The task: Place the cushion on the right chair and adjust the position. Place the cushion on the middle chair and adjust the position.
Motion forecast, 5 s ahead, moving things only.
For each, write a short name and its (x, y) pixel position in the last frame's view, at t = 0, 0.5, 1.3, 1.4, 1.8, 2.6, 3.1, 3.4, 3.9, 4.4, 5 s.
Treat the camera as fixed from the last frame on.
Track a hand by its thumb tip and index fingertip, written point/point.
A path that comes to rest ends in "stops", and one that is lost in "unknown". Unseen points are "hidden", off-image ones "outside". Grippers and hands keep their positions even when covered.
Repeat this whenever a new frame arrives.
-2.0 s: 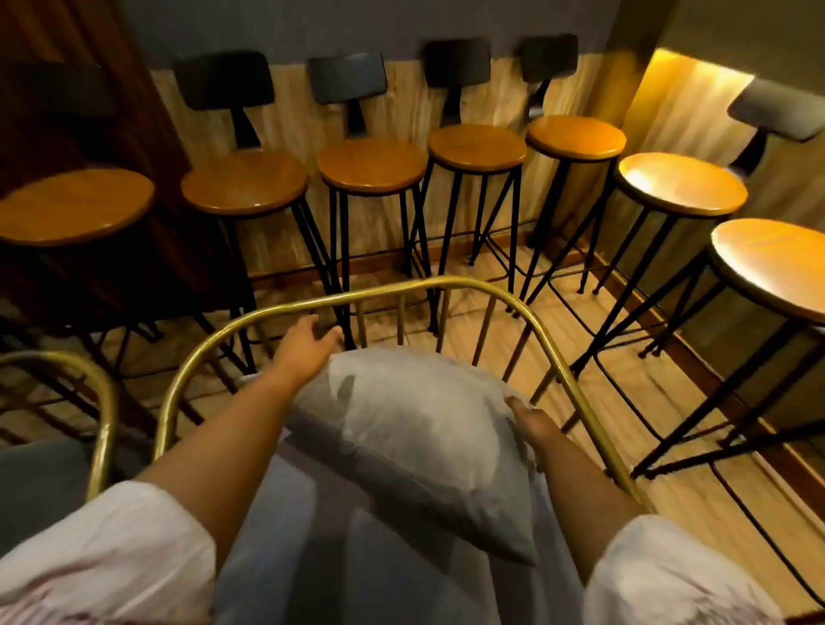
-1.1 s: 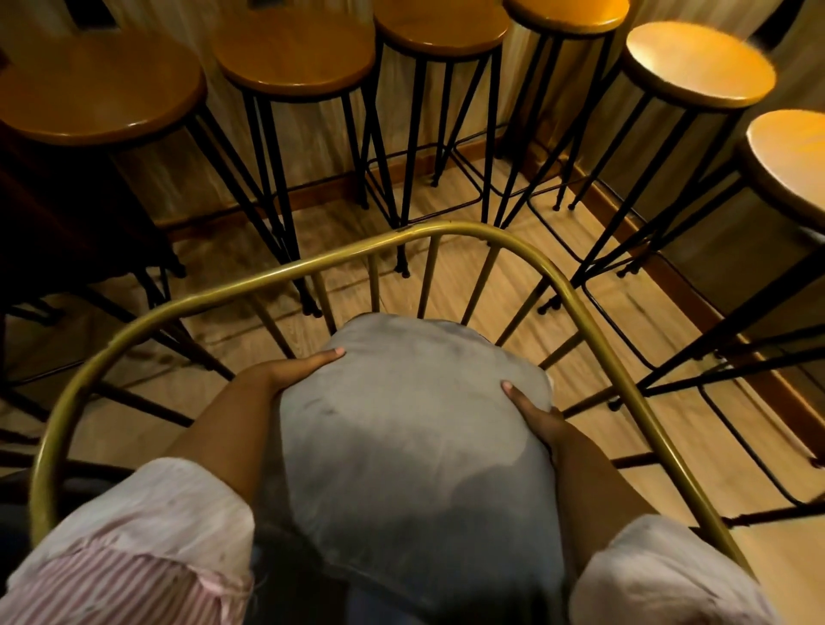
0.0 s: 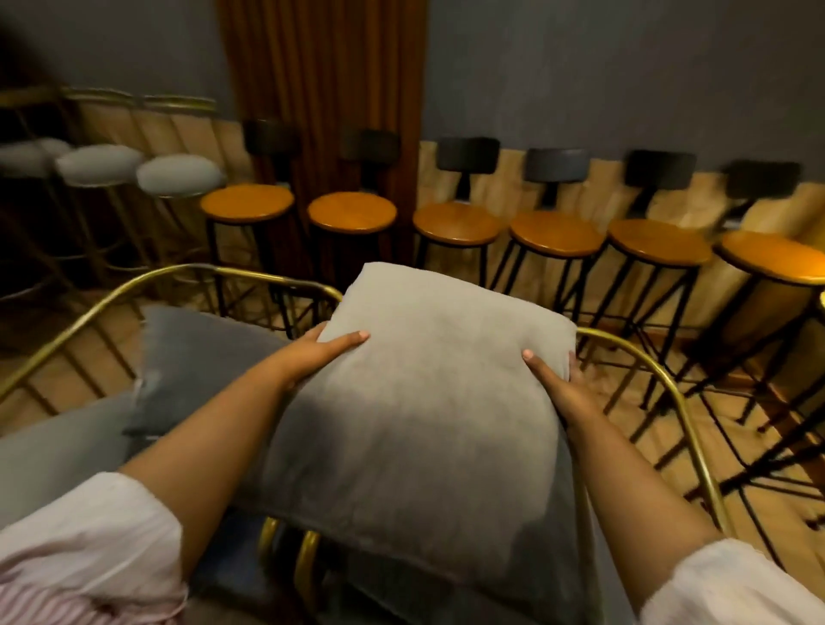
light gray cushion: (425, 425) (283, 387) (237, 396) (238, 397) (232, 379) (206, 338) stops
blue-gray cushion: (468, 474) (468, 474) (468, 474) (468, 474) (468, 474) (468, 474) (468, 474) (474, 513) (479, 510) (521, 522) (516, 534)
left hand: (370, 328)/(342, 319) (119, 287)/(102, 293) (130, 305)/(113, 293) (126, 308)/(109, 296) (125, 295)/(117, 283) (327, 348)/(330, 334) (450, 438)/(429, 417) (433, 425)/(406, 418) (434, 429)/(399, 418) (463, 452)/(425, 441) (464, 473)/(420, 460)
right hand: (525, 348)/(573, 348) (290, 278)/(345, 273) (177, 309)/(217, 295) (173, 312)/(213, 296) (185, 302)/(216, 294) (368, 367)/(390, 353) (539, 473)/(561, 466) (543, 495)/(571, 500) (547, 494)/(560, 507) (598, 483)/(618, 481) (589, 507)/(611, 501)

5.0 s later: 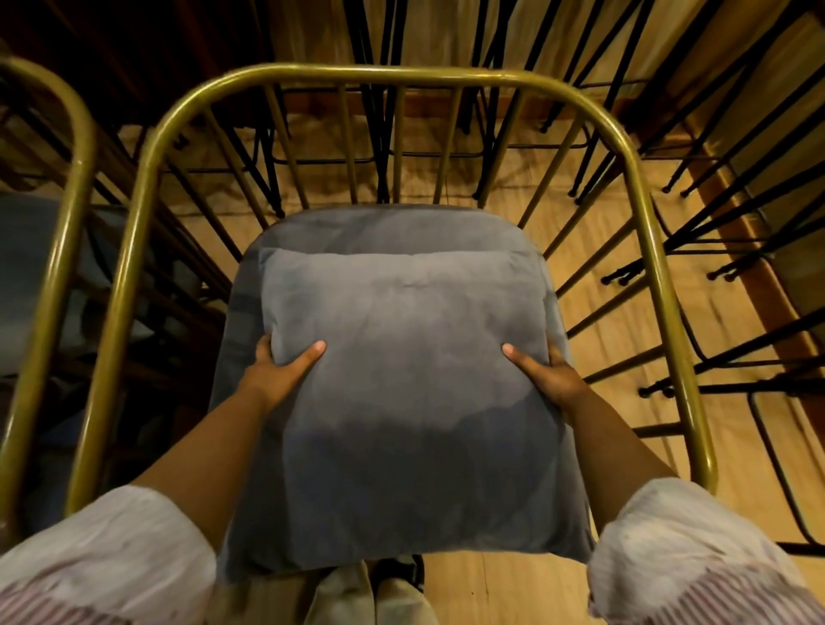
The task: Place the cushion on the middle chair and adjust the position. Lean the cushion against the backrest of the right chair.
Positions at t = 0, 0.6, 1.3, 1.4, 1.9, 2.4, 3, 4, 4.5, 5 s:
light gray cushion: outside outside outside outside outside outside outside (360, 223) (405, 68) (408, 147)
left hand: (326, 340)/(271, 331) (310, 351)/(289, 335) unknown
right hand: (504, 342)/(534, 322) (454, 332)/(480, 329) outside outside outside outside outside (502, 21)/(548, 93) outside (478, 136)/(533, 110)

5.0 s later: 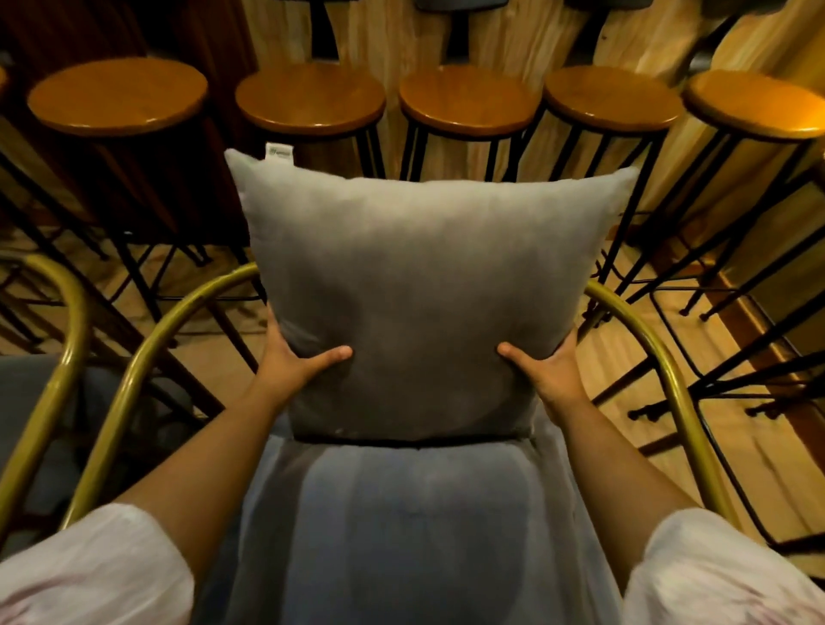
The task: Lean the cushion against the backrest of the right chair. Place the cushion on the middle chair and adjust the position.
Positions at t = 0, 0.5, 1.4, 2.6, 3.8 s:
light gray cushion: (419, 307) (419, 318) (434, 275) stops
gray cushion with dark streaks: (26, 406) (26, 406) (26, 406) outside outside
left hand: (349, 348)/(280, 293) (348, 349)/(286, 309) outside outside outside
right hand: (495, 346)/(553, 310) (502, 348)/(549, 321) (108, 544)/(198, 438) outside outside

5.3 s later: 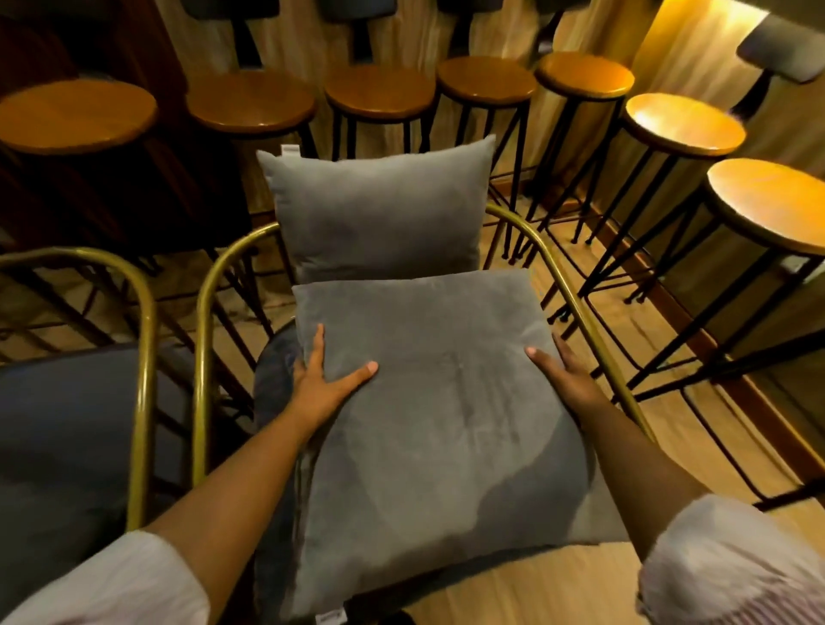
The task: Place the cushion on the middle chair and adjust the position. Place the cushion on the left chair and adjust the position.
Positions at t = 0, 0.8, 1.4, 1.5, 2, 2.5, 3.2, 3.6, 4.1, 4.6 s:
gray cushion with dark streaks: (445, 425) (426, 424) (288, 346) stops
gray-green cushion: (45, 541) (45, 541) (45, 541) (45, 541) (45, 541) outside outside outside (19, 569) (4, 576)
left hand: (379, 362)/(318, 320) (349, 366)/(330, 348) outside outside outside outside outside outside outside outside
right hand: (525, 347)/(537, 332) (469, 336)/(478, 326) outside/(43, 472) outside outside outside/(24, 556) outside/(8, 593) outside outside/(47, 475) outside/(71, 478)

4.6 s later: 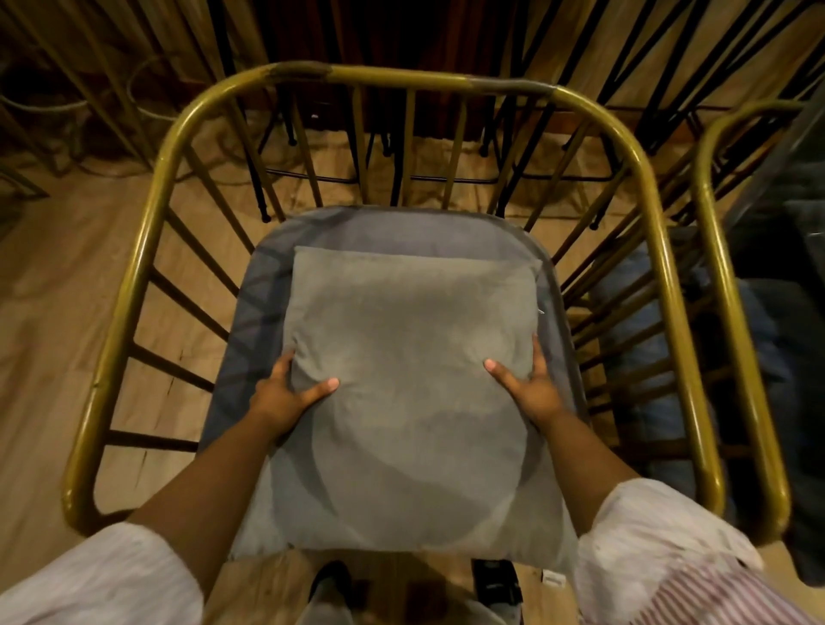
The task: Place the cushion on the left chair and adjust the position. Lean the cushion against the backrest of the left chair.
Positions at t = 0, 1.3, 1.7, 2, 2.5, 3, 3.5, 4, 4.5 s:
gray cushion with dark streaks: (812, 245) (812, 245) (812, 245) outside outside outside (582, 254) (447, 62) (417, 127)
gray-green cushion: (412, 399) (449, 341) stops
left hand: (343, 380)/(295, 349) outside outside outside outside outside (717, 95)/(540, 85) (392, 10)/outside (371, 100)/(299, 91)
right hand: (487, 360)/(534, 333) outside outside outside outside outside outside (627, 37)/outside (505, 146)/(558, 114)

